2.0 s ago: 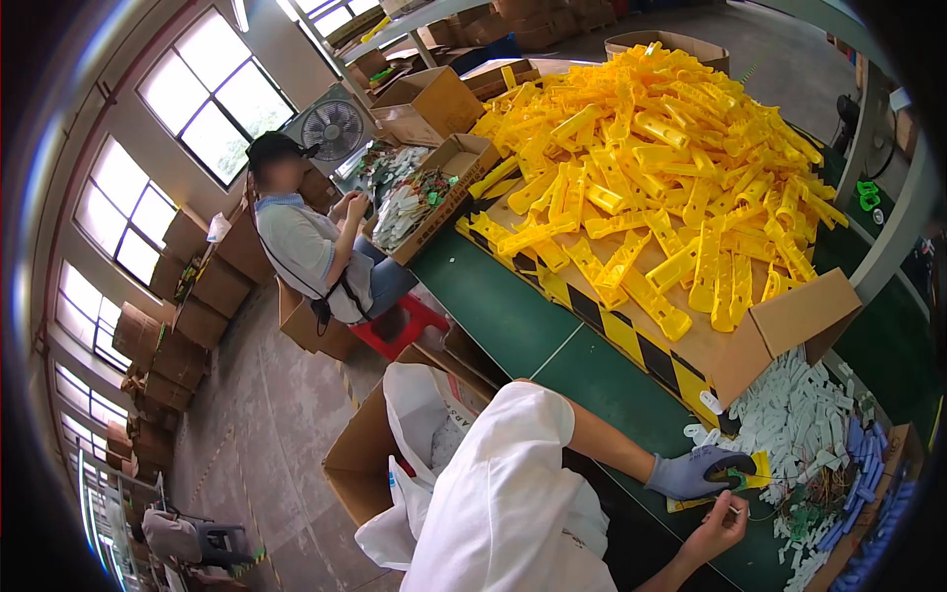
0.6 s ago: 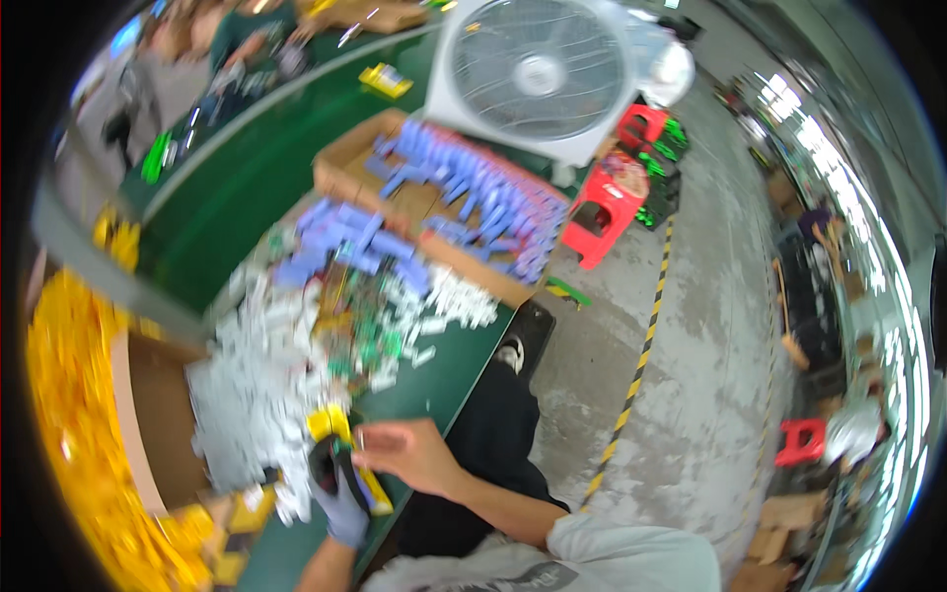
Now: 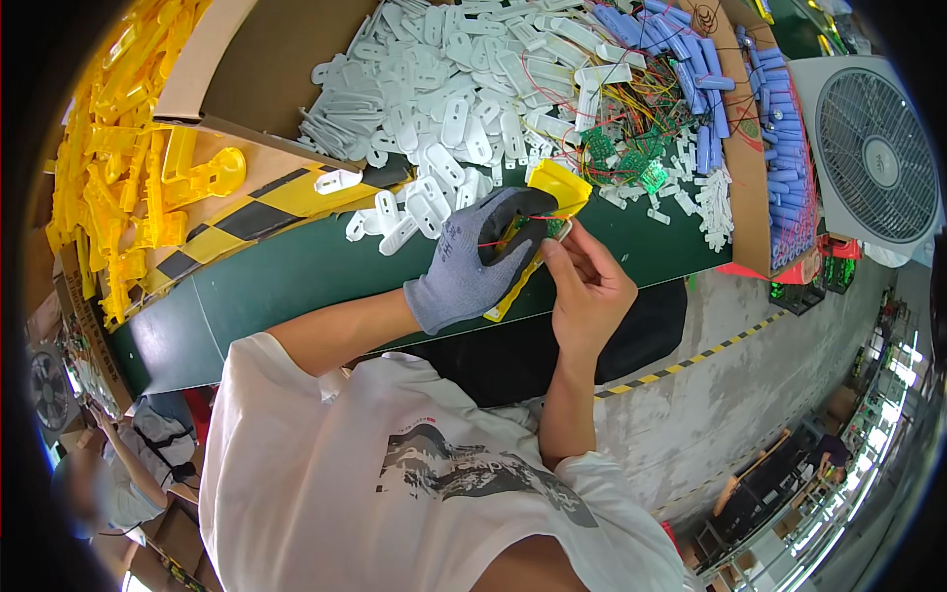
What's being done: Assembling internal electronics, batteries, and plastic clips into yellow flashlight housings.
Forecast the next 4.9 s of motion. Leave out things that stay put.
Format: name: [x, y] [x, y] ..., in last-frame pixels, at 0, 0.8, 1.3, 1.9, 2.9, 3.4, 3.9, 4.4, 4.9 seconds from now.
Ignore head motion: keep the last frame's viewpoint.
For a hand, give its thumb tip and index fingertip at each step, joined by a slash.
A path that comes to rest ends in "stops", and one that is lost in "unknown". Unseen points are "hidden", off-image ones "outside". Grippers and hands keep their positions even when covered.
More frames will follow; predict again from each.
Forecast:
yellow flashlight housing: [536, 234] [533, 236] [507, 221] outside outside stops
yellow flashlight housing: hidden hidden hidden hidden hidden hidden [226, 151] [225, 199] [486, 301]
blue cylindrical battery: hidden hidden hidden hidden hidden hidden [762, 85] [606, 111] [466, 182]
left hand: [536, 239]/[543, 208] [539, 246]/[546, 218] [501, 224]/[513, 202] outside outside [235, 265]/[207, 245] [238, 169]/[230, 151] [178, 221]/[206, 167] [497, 331]/[479, 251]
right hand: [547, 243]/[569, 215] [555, 245]/[564, 219] [533, 245]/[548, 208] [629, 251]/[623, 240] [552, 241]/[555, 225] [693, 91]/[705, 76] [735, 63]/[747, 59] [586, 152]/[600, 136] [570, 217]/[565, 188]

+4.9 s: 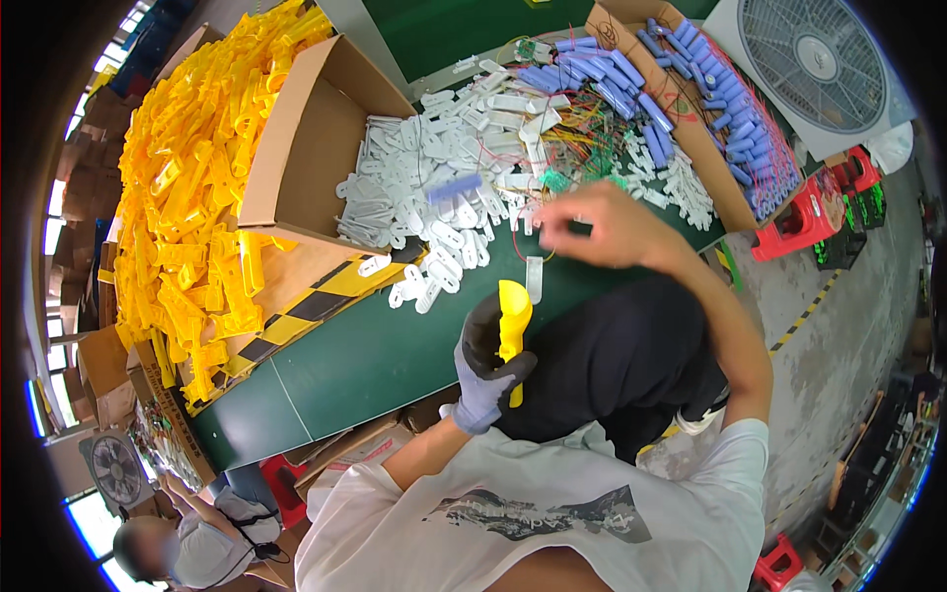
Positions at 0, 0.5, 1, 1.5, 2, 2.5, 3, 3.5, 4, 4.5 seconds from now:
yellow flashlight housing: [512, 337] [465, 332] [394, 243] [567, 124] [500, 107] [502, 96] [528, 125] [434, 56] [430, 24] [409, 23]
green circuit board with wired white module: [534, 275] [528, 295] [592, 111] [624, 111] [628, 101] [631, 105] [637, 103] [616, 112] [588, 124] [660, 164]
left hand: [527, 361]/[496, 299] [490, 345]/[447, 303] [478, 290]/[408, 237] [610, 122]/[585, 91] [572, 105]/[560, 79] [562, 100]/[543, 64] [572, 117]/[572, 95] [482, 64]/[455, 45] [490, 36]/[468, 21] [462, 30]/[436, 19]
right hand: [556, 249]/[545, 229] [528, 309]/[533, 276] [629, 132]/[592, 129] [644, 128]/[624, 122] [632, 120]/[623, 101] [643, 114]/[634, 119] [618, 104]/[605, 87] [629, 134]/[613, 112] [638, 192]/[618, 91] [680, 178]/[670, 136]

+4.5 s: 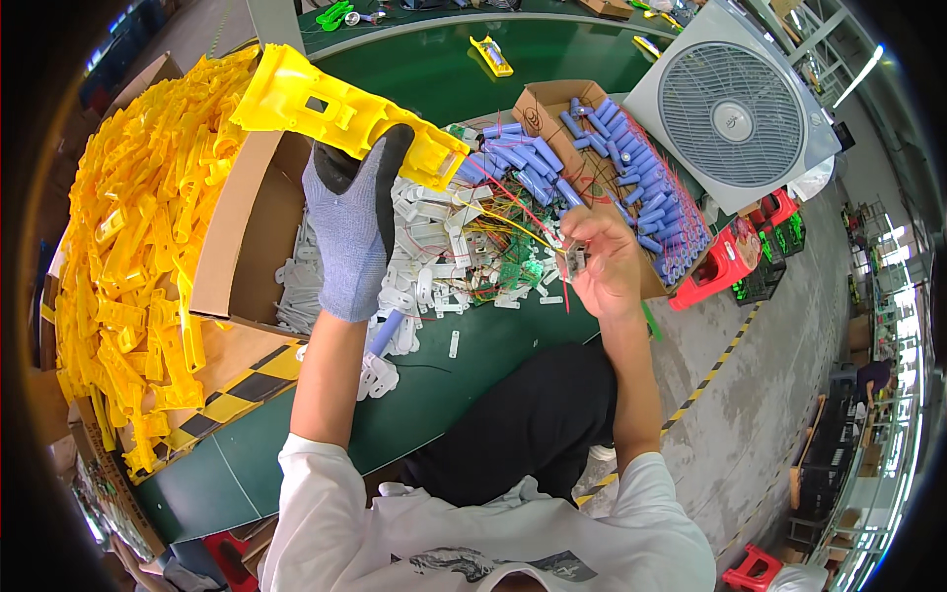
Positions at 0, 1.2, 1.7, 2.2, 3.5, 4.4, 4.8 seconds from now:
yellow flashlight housing: [352, 118] [360, 136] [401, 151] [429, 174] [448, 191] stops
green circuit board with wired white module: [570, 258] [574, 222] [507, 138] [454, 167] [460, 154] [458, 152] [452, 155]
left hand: [400, 132]/[377, 115] [373, 137]/[374, 120] [425, 185]/[418, 116] [461, 189]/[444, 144] [449, 156]/[463, 151] [439, 149]/[458, 151] [455, 162]/[455, 152]
right hand: [588, 266]/[580, 226] [625, 232]/[596, 195] [529, 140]/[512, 130] [479, 162]/[476, 161] [487, 153]/[483, 143] [480, 157]/[481, 181] [476, 160]/[478, 182]

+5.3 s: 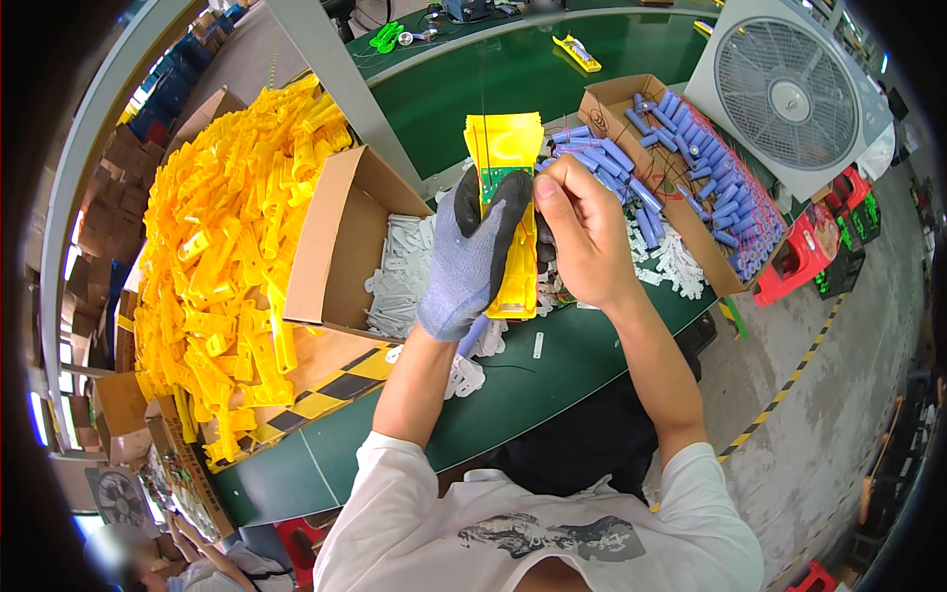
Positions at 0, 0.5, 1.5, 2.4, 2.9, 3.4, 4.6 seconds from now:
yellow flashlight housing: [507, 216] [509, 224] [600, 326] [562, 366] [542, 375] [546, 378] hidden
small white plastic clip: hidden hidden hidden hidden hidden [635, 291] [605, 379]
left hand: [519, 183]/[524, 183] [503, 184]/[525, 184] [591, 349]/[617, 317] [540, 384]/[541, 372] [522, 392]/[521, 377] [526, 395]/[525, 380] unknown
right hand: [539, 182]/[543, 207] [554, 203]/[546, 214] [603, 348]/[622, 315] [584, 382]/[587, 351] [617, 327]/[624, 312] [638, 301]/[647, 298] [599, 385]/[600, 371]

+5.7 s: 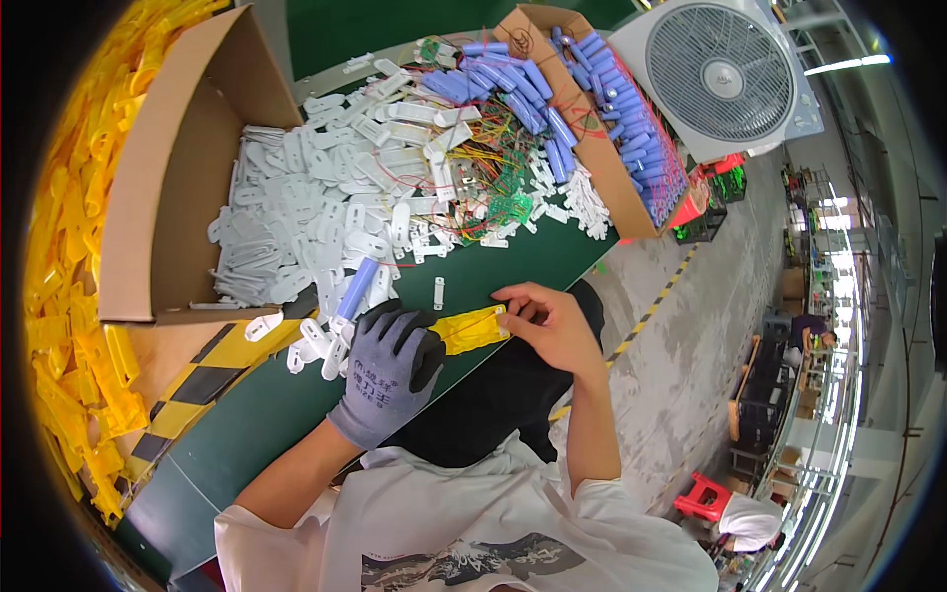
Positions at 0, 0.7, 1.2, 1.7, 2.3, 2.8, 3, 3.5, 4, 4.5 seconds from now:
yellow flashlight housing: [456, 333] [460, 328] [460, 329] [470, 334] [461, 329] [457, 334] [458, 332] [458, 312] [391, 325] [389, 328]
blue cylindrical battery: [357, 289] [357, 289] [357, 289] [363, 284] [500, 303] [479, 333] [480, 331] [492, 327] [410, 352] [400, 372]
green circuit board with wired white module: hidden hidden hidden hidden hidden hidden hidden [444, 301] [374, 301] [381, 305]
left hand: [432, 356]/[433, 338] [444, 349]/[442, 326] [443, 352]/[443, 328] [451, 352]/[448, 331] [442, 352]/[440, 331] [443, 359]/[441, 330] [442, 359]/[441, 330] [441, 366]/[426, 322] [406, 348]/[342, 280] [394, 330]/[373, 281]
right hand: [506, 315]/[501, 296] [371, 192]/[364, 165] [371, 182]/[373, 163] [388, 258]/[373, 241] [476, 316]/[496, 282] [474, 349]/[470, 326] [478, 345]/[471, 326] [473, 348]/[495, 303] [414, 373]/[436, 336] [465, 286]/[470, 263]

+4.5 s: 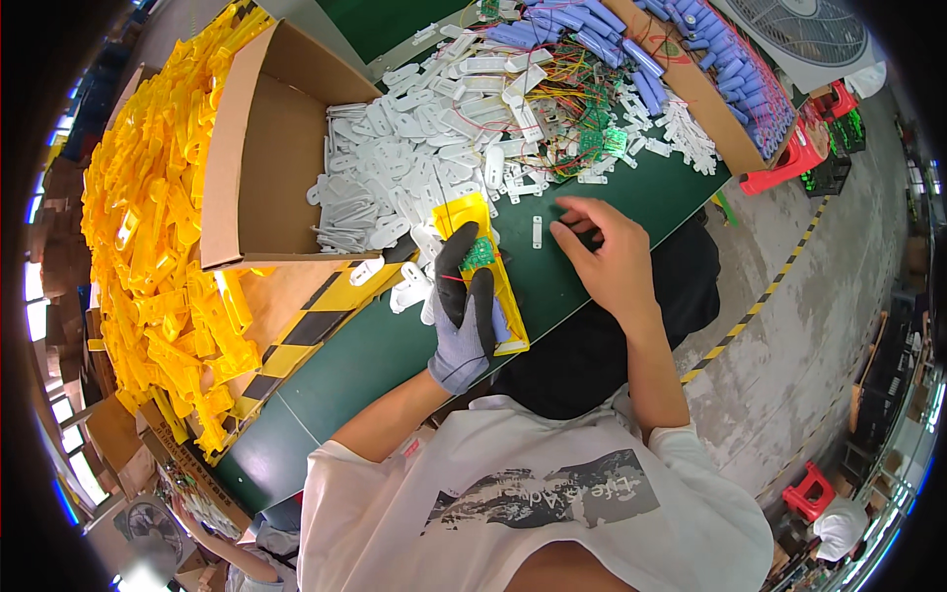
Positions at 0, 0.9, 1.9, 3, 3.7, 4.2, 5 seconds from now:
yellow flashlight housing: [485, 275] [514, 288] [516, 286] [520, 287] [517, 285] [506, 292] outside
blue cylindrical battery: [497, 318] [519, 343] [522, 352] hidden hidden hidden hidden
green circuit board with wired white module: [476, 253] [508, 277] [515, 276] [521, 278] [523, 276] [515, 278] hidden
white oval plastic cover: [494, 166] [478, 159] [561, 316] [536, 278] [534, 274] [516, 281] hidden
left hand: [490, 276]/[468, 231] [512, 285]/[515, 258] [511, 282]/[517, 257] [514, 290]/[513, 260] [517, 289]/[510, 262] [509, 292]/[506, 265] outside
right hand: [563, 232]/[566, 208] [487, 177]/[495, 147] [562, 314]/[561, 309] [526, 309]/[539, 250] [532, 297]/[533, 256] [528, 302]/[518, 263] [578, 245]/[572, 226]

